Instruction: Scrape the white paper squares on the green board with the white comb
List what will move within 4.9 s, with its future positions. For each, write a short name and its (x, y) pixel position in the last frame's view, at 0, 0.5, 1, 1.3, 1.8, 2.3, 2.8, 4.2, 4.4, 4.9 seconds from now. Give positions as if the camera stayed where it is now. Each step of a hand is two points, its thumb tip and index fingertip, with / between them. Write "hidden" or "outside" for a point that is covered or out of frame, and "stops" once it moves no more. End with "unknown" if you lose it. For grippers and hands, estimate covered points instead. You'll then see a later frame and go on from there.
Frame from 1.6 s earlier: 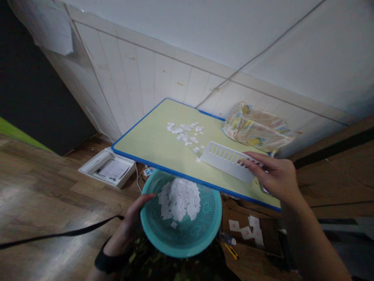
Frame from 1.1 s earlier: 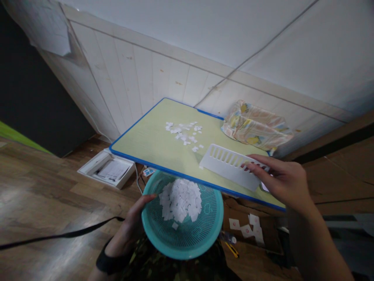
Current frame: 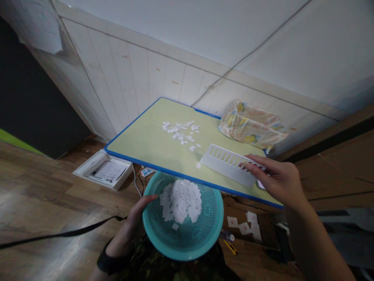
white slotted comb: (230, 165) (230, 178) (242, 177) (191, 149) (184, 148) (228, 153) (243, 149) (230, 160) (236, 164) (232, 180)
white paper square: (199, 165) (194, 180) hidden hidden hidden hidden hidden hidden hidden hidden
white paper square: (198, 145) (198, 145) (198, 145) (198, 145) (198, 145) (198, 145) (198, 145) (205, 160) (203, 167) (192, 189)
left hand: (159, 197)/(163, 198) (160, 197)/(164, 197) (160, 198)/(166, 197) (159, 198)/(165, 195) (159, 199)/(166, 195) (159, 200)/(165, 199) (158, 201)/(164, 198) (162, 199)/(165, 195) (165, 197)/(169, 195) (165, 193)/(171, 193)
right hand: (250, 168)/(245, 160) (252, 182)/(246, 175) (264, 153)/(258, 158) (209, 145)/(216, 149) (195, 145)/(199, 146) (241, 149)/(247, 151) (259, 149)/(265, 152) (247, 158)/(251, 160) (252, 168)/(255, 169) (250, 183)/(253, 184)

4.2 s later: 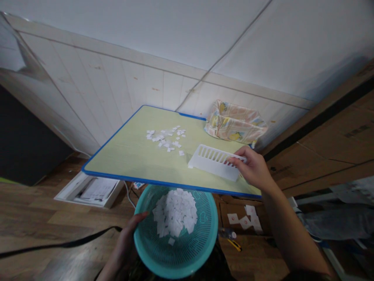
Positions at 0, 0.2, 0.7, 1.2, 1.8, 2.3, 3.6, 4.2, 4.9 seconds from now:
white slotted comb: (215, 162) (221, 166) (218, 183) (210, 155) (206, 157) (207, 156) (226, 164) (229, 173) (213, 168)
teal plastic basket: (176, 229) (179, 227) (180, 222) (179, 224) (179, 226) (179, 225) hidden (179, 223) (180, 224)
white paper square: (191, 166) (189, 173) (181, 199) hidden hidden hidden hidden hidden hidden
white paper square: (181, 153) (181, 153) (181, 153) (181, 153) (180, 155) (177, 158) (199, 169) (197, 174) hidden
right hand: (229, 159)/(234, 160) (236, 168)/(239, 168) (235, 183)/(238, 184) (221, 153)/(225, 153) (218, 156)/(223, 156) (219, 154)/(223, 154) (239, 161)/(244, 163) (247, 175)/(249, 175) (230, 171)/(231, 172)

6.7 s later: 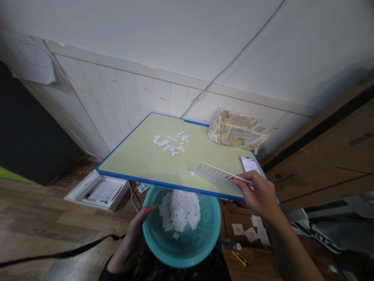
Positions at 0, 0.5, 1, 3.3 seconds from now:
white slotted comb: (219, 177) (223, 180) (223, 191) (202, 163)
white paper square: (192, 173) (196, 176) (193, 187) hidden
right hand: (235, 181)/(236, 181) (240, 186)/(242, 186) (241, 197)/(241, 196) (214, 174)/(211, 171)

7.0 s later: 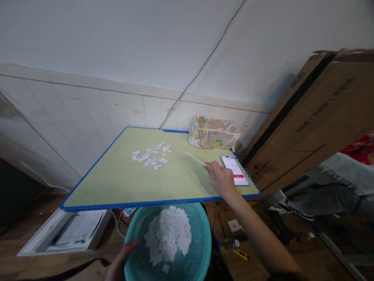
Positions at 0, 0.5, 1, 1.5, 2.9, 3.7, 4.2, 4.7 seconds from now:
white slotted comb: (199, 161) (202, 160) (193, 158) (180, 162) (185, 169) (196, 185) (194, 213) (209, 184)
white paper square: hidden hidden hidden hidden (166, 170) (172, 186) hidden hidden
right hand: (208, 168)/(208, 168) (209, 166)/(210, 167) (201, 164)/(202, 164) (191, 164)/(192, 165) (196, 170)/(198, 171) (209, 189)/(208, 187) (212, 220)/(212, 219) (218, 197)/(223, 193)

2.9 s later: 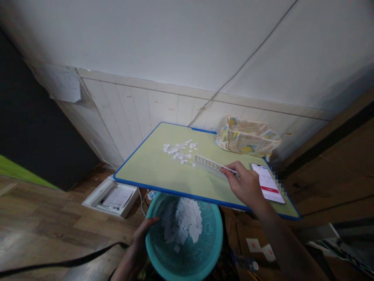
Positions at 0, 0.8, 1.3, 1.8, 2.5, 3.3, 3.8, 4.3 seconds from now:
white slotted comb: (213, 167) (222, 185) (219, 212) (237, 188) (242, 186) (247, 186) (257, 186) (245, 185)
teal plastic basket: (184, 233) (186, 234) (187, 229) (183, 235) (174, 246) (164, 252) stops
white paper square: (193, 165) (198, 181) hidden hidden hidden hidden hidden hidden
left hand: (160, 217)/(165, 215) (158, 217)/(161, 218) (159, 215)/(164, 216) (158, 220)/(160, 221) (150, 231)/(150, 230) (140, 240)/(143, 230) (138, 243)/(141, 227) (138, 244)/(142, 225)
right hand: (225, 170)/(226, 172) (236, 193)/(236, 191) (238, 225)/(239, 224) (247, 204)/(253, 201) (256, 200)/(262, 202) (263, 207)/(272, 203) (274, 204)/(285, 209) (271, 199)/(277, 204)

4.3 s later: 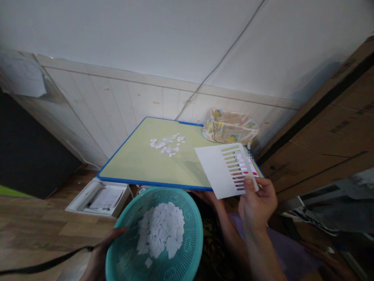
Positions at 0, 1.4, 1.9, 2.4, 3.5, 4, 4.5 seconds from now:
white slotted comb: (227, 169) (175, 172) (233, 151) (222, 152) (214, 144) (211, 141) (208, 144)
teal plastic basket: (155, 239) (163, 232) stops
left hand: (131, 235)/(133, 219) (139, 224)/(143, 217) (141, 225)/(145, 217) (142, 223)/(147, 218) (141, 224)/(145, 217) (139, 225)/(144, 217) (137, 225)/(138, 224)
right hand: (247, 179)/(252, 183) (189, 186)/(178, 180) (247, 150)/(244, 144) (234, 148)/(231, 143) (220, 150)/(219, 142) (217, 150)/(215, 144) (216, 153)/(213, 148)

